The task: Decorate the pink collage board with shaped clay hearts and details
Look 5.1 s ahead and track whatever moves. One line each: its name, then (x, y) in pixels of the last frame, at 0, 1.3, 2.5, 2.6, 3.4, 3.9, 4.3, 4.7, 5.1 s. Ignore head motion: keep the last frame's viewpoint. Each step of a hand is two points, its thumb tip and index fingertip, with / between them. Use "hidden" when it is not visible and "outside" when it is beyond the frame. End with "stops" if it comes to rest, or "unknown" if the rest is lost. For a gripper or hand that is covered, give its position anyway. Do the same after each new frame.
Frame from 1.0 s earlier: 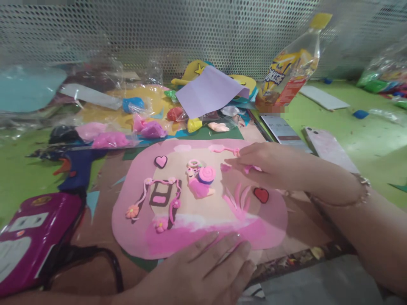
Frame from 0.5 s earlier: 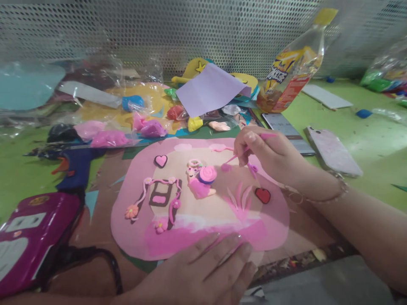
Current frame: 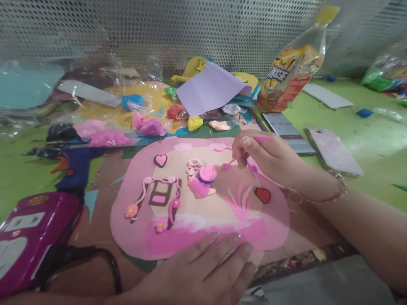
pink collage board: (200, 198) (200, 198) (200, 198) (200, 198) (200, 198) (184, 203) (182, 205) (176, 208) (176, 206)
pink clay sculpting tool: (249, 148) (250, 148) (251, 149) (251, 149) (254, 147) (263, 147) (257, 138) (254, 167) (238, 177)
left hand: (233, 295)/(251, 267) (234, 295)/(250, 268) (235, 296)/(250, 266) (234, 297)/(251, 267) (237, 294)/(252, 269) (233, 285)/(251, 277) (231, 286)/(241, 259) (241, 297)/(234, 250) (236, 294)/(217, 217)
right hand: (240, 134)/(241, 163) (240, 136)/(242, 163) (237, 140)/(245, 167) (237, 140)/(245, 167) (241, 135)/(246, 163) (248, 134)/(249, 167) (244, 134)/(234, 150) (249, 152)/(240, 181) (227, 176)/(227, 191)

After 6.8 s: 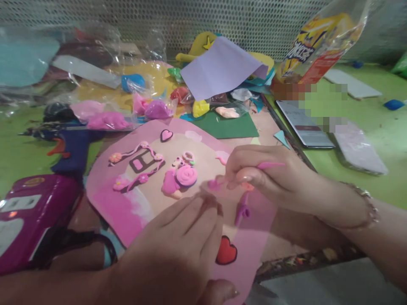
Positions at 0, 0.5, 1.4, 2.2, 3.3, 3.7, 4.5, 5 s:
pink clay sculpting tool: (251, 173) (251, 177) (254, 174) (255, 172) (256, 169) (257, 166) (263, 168) (273, 156)
left hand: (236, 274)/(222, 219) (232, 280)/(224, 214) (231, 289)/(225, 217) (230, 278)/(228, 215) (233, 280)/(230, 214) (230, 282)/(227, 220) (230, 284)/(227, 217) (240, 267)/(237, 196)
right hand: (233, 176)/(233, 190) (232, 181)/(233, 190) (238, 181)/(234, 189) (238, 178)/(234, 188) (239, 169)/(237, 185) (237, 168)/(240, 184) (243, 167)/(242, 184) (254, 147)/(254, 173)

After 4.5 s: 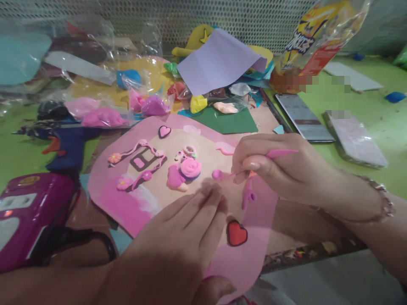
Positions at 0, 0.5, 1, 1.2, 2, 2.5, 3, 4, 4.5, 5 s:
pink clay sculpting tool: (261, 161) (271, 148) (268, 150) (261, 152) (263, 152) (262, 152) (260, 151) (254, 152) (264, 143) (265, 130)
left hand: (229, 278)/(226, 213) (239, 261)/(236, 191) (233, 282)/(232, 201) (227, 280)/(231, 199) (230, 273)/(228, 198) (250, 276)/(242, 192) (241, 286)/(230, 199) (237, 274)/(228, 189) (247, 292)/(226, 204) (248, 295)/(232, 207)
right hand: (241, 160)/(240, 179) (251, 139)/(252, 167) (252, 144)/(247, 172) (248, 147)/(242, 175) (249, 148)/(236, 172) (246, 149)/(241, 172) (243, 148)/(239, 173) (237, 148)/(237, 173) (243, 130)/(245, 163) (239, 130)/(234, 142)

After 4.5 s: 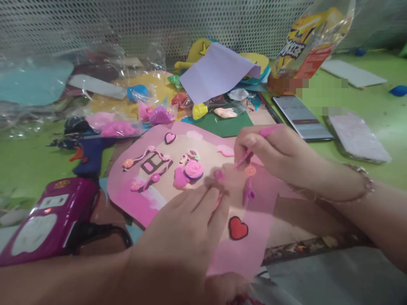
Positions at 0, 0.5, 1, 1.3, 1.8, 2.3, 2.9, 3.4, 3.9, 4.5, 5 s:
pink clay sculpting tool: (256, 144) (258, 133) (261, 161) (266, 168) (287, 126) (268, 151) (268, 163) (263, 166) stops
left hand: (248, 281)/(227, 202) (249, 282)/(233, 205) (245, 278)/(233, 203) (244, 279)/(234, 204) (239, 278)/(237, 211) (235, 280)/(240, 219) (228, 248)/(243, 226) (234, 246)/(245, 217) (226, 252)/(243, 227) (226, 253)/(243, 229) (229, 251)/(245, 226)
right hand: (235, 135)/(242, 163) (235, 133)/(232, 145) (233, 164)/(221, 169) (231, 170)/(221, 172) (253, 124)/(235, 139) (237, 155)/(240, 162) (243, 161)/(244, 170) (241, 166)/(238, 171) (242, 169)/(235, 169) (242, 171)/(234, 169) (245, 168)/(241, 169)

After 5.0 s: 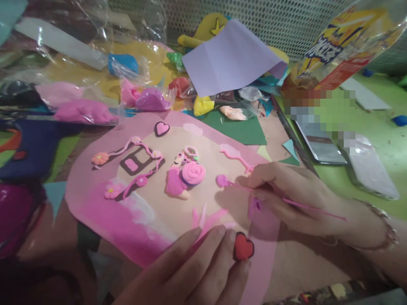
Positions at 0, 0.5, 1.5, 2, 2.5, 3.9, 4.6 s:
pink clay sculpting tool: (285, 201) (284, 202) (290, 185) (281, 175) (281, 176) (286, 191) (293, 194)
right hand: (256, 194)/(253, 196) (255, 196)/(250, 196) (264, 190)/(262, 194) (252, 180)/(248, 186) (251, 183)/(249, 188) (264, 193)/(247, 196) (267, 194)/(250, 195)

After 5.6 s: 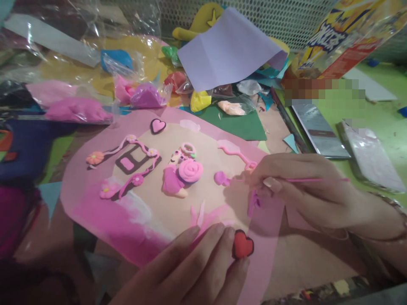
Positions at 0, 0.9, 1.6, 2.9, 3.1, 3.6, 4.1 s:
pink clay sculpting tool: (289, 180) (293, 208) (310, 202) (302, 201) (321, 184) (277, 153) (274, 156)
left hand: (223, 298)/(246, 262) (219, 297)/(238, 263) (221, 292)/(238, 257) outside/(241, 266) outside/(247, 262) outside/(249, 254) outside/(252, 259)
right hand: (266, 181)/(254, 191) (261, 206)/(242, 203) (267, 195)/(251, 196) (271, 192)/(240, 175) (291, 183)/(246, 170) (257, 157)/(249, 161) (254, 162)/(248, 163)

